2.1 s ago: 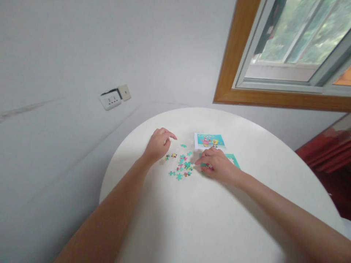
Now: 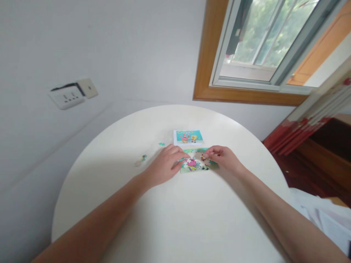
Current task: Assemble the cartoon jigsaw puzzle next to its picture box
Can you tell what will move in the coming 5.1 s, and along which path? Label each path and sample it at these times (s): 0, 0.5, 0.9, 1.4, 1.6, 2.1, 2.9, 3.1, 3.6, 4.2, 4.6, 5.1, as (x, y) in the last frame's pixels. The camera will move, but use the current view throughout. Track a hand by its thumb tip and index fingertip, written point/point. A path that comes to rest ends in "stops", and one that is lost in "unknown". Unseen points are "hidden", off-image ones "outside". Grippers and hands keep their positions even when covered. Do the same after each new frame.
left hand: (181, 161)/(190, 158) (186, 168)/(198, 167) (187, 170)/(198, 169) (188, 170)/(198, 169) (188, 170)/(198, 169) (189, 170)/(199, 170) (199, 171)/(201, 166) (201, 171)/(205, 165) (203, 170)/(202, 164) stops
right hand: (205, 155)/(205, 157) (208, 154)/(207, 157) (207, 157)/(205, 159) (206, 158)/(204, 159) (206, 159)/(205, 160) (212, 156)/(209, 157) (212, 159)/(208, 160) (210, 161)/(206, 162) stops

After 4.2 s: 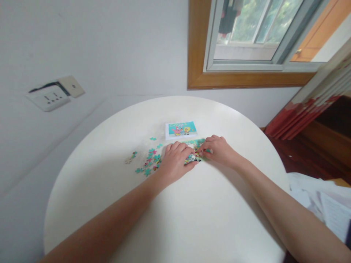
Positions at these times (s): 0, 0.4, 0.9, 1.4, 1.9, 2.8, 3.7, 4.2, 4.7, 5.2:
left hand: (196, 162)/(193, 155) (196, 163)/(194, 156) (195, 162)/(194, 156) (195, 162)/(195, 155) (195, 163)/(195, 156) (193, 160)/(196, 157) (173, 150)/(180, 149) (143, 144)/(147, 145) (139, 148)/(144, 149) (139, 157)/(146, 153)
right hand: (202, 153)/(199, 153) (201, 153)/(199, 153) (202, 155)/(200, 154) (202, 155)/(199, 153) (204, 154)/(201, 154) (205, 156)/(201, 156) (206, 151)/(200, 153) (212, 157)/(207, 152) (209, 155)/(206, 155) (204, 150)/(203, 152)

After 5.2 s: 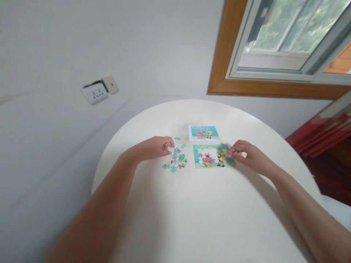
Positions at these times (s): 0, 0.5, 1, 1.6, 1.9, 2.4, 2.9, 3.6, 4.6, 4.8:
yellow and teal jigsaw piece: hidden hidden (185, 157) (209, 147) (217, 147) (218, 149) (216, 153) stops
left hand: (169, 153)/(173, 150) (167, 153)/(173, 151) (177, 150)/(180, 148) (205, 150)/(203, 157) (214, 152)/(211, 158) (204, 158)/(212, 154) (208, 163)/(214, 158) (216, 166)/(220, 156) (192, 146)/(197, 145) (177, 134)/(182, 135)
right hand: (231, 155)/(228, 157) (185, 161)/(182, 156) (189, 160)/(183, 160) (214, 147)/(209, 147) (219, 148)/(219, 154) (221, 146)/(222, 151) (219, 152)/(219, 154) (225, 154)/(223, 155) (220, 153)/(217, 151) (220, 154)/(217, 153)

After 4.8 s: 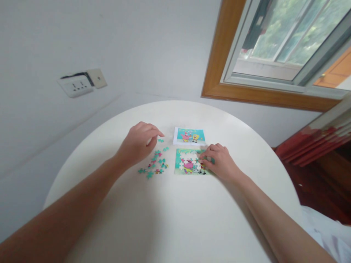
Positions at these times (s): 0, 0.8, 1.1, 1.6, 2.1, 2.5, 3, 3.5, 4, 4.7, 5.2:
yellow-edged jigsaw piece: (165, 166) (165, 166) (167, 168) (194, 143) (211, 157) (211, 157) (210, 157) (210, 157) (208, 160) (209, 157) (210, 156)
left hand: (156, 137)/(162, 138) (147, 142)/(155, 143) (151, 143)/(159, 143) (167, 153)/(173, 154) (178, 168)/(188, 171) stops
right hand: (202, 161)/(200, 159) (168, 170)/(166, 168) (170, 169)/(166, 169) (197, 147)/(192, 144) (213, 156)/(213, 158) (211, 157)/(212, 160) (209, 158)/(209, 159) (211, 159)/(209, 158) (208, 163)/(207, 164) (212, 157)/(210, 157) (212, 157)/(209, 155)

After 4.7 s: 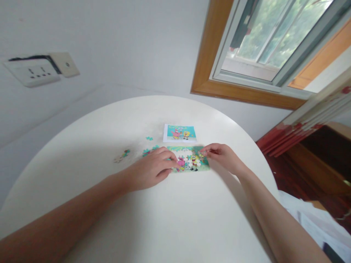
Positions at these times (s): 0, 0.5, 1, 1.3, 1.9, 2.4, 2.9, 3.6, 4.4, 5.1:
yellow-edged jigsaw piece: (201, 154) (202, 153) (200, 155) (201, 157) (199, 159) (198, 159) (198, 159) (198, 160) (196, 161) hidden
left hand: (170, 168)/(181, 169) (170, 168)/(180, 170) (169, 168)/(181, 169) (169, 169)/(182, 169) (169, 169)/(182, 169) (170, 168)/(182, 169) (169, 169)/(181, 169) (169, 169)/(181, 169) (126, 127)/(140, 127) (113, 160)/(120, 154)
right hand: (204, 154)/(202, 154) (204, 154)/(201, 152) (200, 156)/(206, 158) (204, 160)/(204, 162) (200, 162)/(201, 163) (200, 164)/(199, 163) (204, 159)/(201, 158) (204, 162)/(200, 163) (204, 162)/(199, 165) (197, 157)/(194, 159)

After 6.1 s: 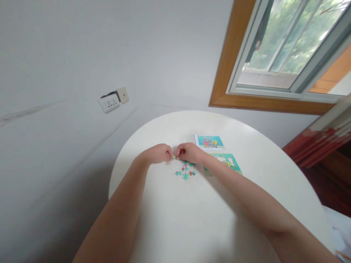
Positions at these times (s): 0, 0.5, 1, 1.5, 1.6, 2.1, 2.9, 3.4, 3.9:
green and white jigsaw piece: (175, 156) (204, 151) (223, 159) (223, 159) (222, 159) stops
left hand: (169, 158)/(171, 161) (203, 150)/(203, 150) (217, 174)/(224, 171) (217, 174)/(227, 173) stops
right hand: (180, 157)/(177, 157) (207, 156)/(202, 150) (228, 161)/(227, 165) (227, 163)/(226, 164) (227, 164)/(226, 164) (226, 163)/(226, 164) (227, 160)/(226, 165) (232, 164)/(227, 165) (233, 166)/(228, 168)

